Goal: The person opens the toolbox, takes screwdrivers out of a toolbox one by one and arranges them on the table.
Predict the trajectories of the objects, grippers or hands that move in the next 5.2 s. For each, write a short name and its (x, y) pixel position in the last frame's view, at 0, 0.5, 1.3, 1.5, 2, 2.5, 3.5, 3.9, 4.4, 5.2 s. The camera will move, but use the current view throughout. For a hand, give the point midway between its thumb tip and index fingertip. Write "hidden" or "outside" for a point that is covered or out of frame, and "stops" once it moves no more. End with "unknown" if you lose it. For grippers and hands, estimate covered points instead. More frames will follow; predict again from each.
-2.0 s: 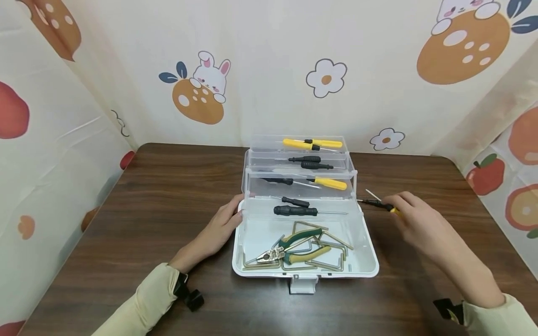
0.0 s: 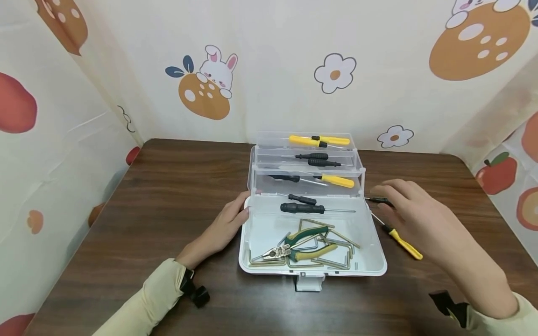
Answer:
large black screwdriver: (316, 209) (316, 209) (316, 209) (312, 208) (310, 209) (315, 207) (332, 203) (339, 204) (369, 190) (405, 190)
right hand: (377, 205) (333, 196) (317, 208) (315, 210) (315, 214) (321, 209) (343, 206) (348, 206) (376, 196) (412, 195)

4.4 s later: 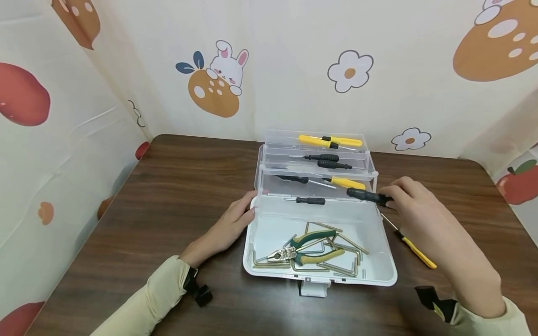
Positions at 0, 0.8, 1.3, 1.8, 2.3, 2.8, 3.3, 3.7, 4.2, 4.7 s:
large black screwdriver: (381, 199) (420, 199) (415, 205) (422, 206) (422, 209) (431, 215) stops
right hand: (388, 203) (426, 203) (421, 208) (430, 211) (429, 212) (430, 197) (420, 182) (395, 188) (370, 196) (353, 205)

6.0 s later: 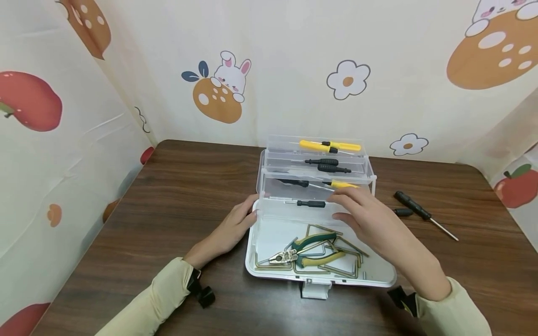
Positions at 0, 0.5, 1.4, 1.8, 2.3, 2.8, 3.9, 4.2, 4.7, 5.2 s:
small thin black screwdriver: (306, 203) (306, 203) (306, 202) (309, 204) (320, 198) (326, 203) (356, 185) (388, 173) (395, 179) (387, 191)
left hand: (265, 204) (265, 204) (265, 204) (265, 204) (264, 205) (264, 205) (265, 206) (265, 207) (260, 217) (259, 216)
right hand: (333, 210) (323, 209) (327, 211) (330, 207) (333, 202) (339, 204) (371, 186) (400, 176) (407, 185) (398, 195)

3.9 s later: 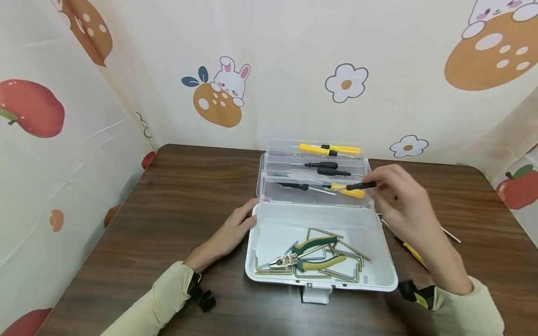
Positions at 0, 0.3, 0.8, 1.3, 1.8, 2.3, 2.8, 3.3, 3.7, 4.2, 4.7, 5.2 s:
small thin black screwdriver: (356, 187) (388, 175) (396, 182) (388, 194) (382, 205) (380, 208) stops
black ribbed-handle screwdriver: (340, 173) (340, 173) (340, 173) (340, 173) (340, 173) (340, 173) (340, 173) (340, 173) (340, 173) (322, 181) (326, 181) (326, 178)
left hand: (265, 209) (264, 210) (260, 220) stops
right hand: (371, 188) (401, 178) (408, 188) (399, 198) (388, 207) (385, 210) (385, 211) (389, 185) (354, 170) (325, 182) (323, 187) (326, 183)

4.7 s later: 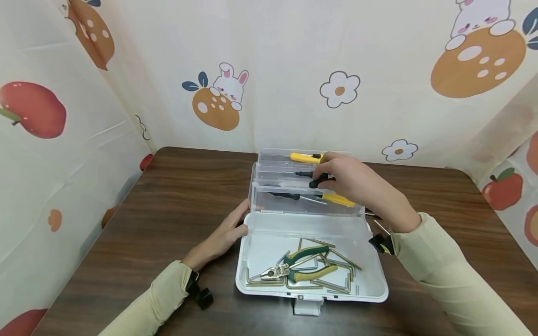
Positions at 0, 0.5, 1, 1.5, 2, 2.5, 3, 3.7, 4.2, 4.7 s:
black ribbed-handle screwdriver: (322, 179) (322, 176) (328, 171) (343, 163) (374, 166) (370, 185) (374, 190) (380, 197) stops
right hand: (318, 187) (322, 183) (330, 173) (346, 164) (378, 170) (376, 190) (373, 195) (367, 178) (339, 170) (314, 179)

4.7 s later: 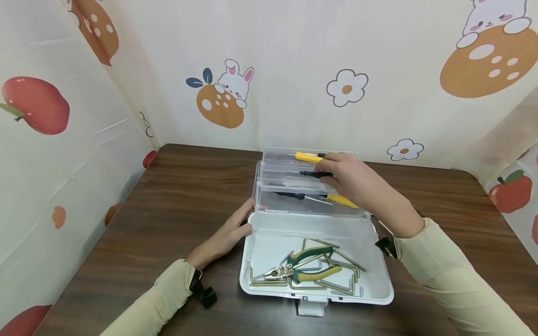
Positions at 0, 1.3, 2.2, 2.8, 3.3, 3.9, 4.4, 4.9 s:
black ribbed-handle screwdriver: (310, 174) (380, 171) (389, 213) (384, 211) (383, 212) (385, 220) hidden hidden
yellow screwdriver with black collar: (321, 160) (321, 160) (321, 160) (321, 160) (321, 160) (321, 160) (314, 159) (310, 158)
right hand: (320, 180) (386, 179) (400, 216) (395, 212) (395, 214) (344, 161) (312, 162) (306, 163)

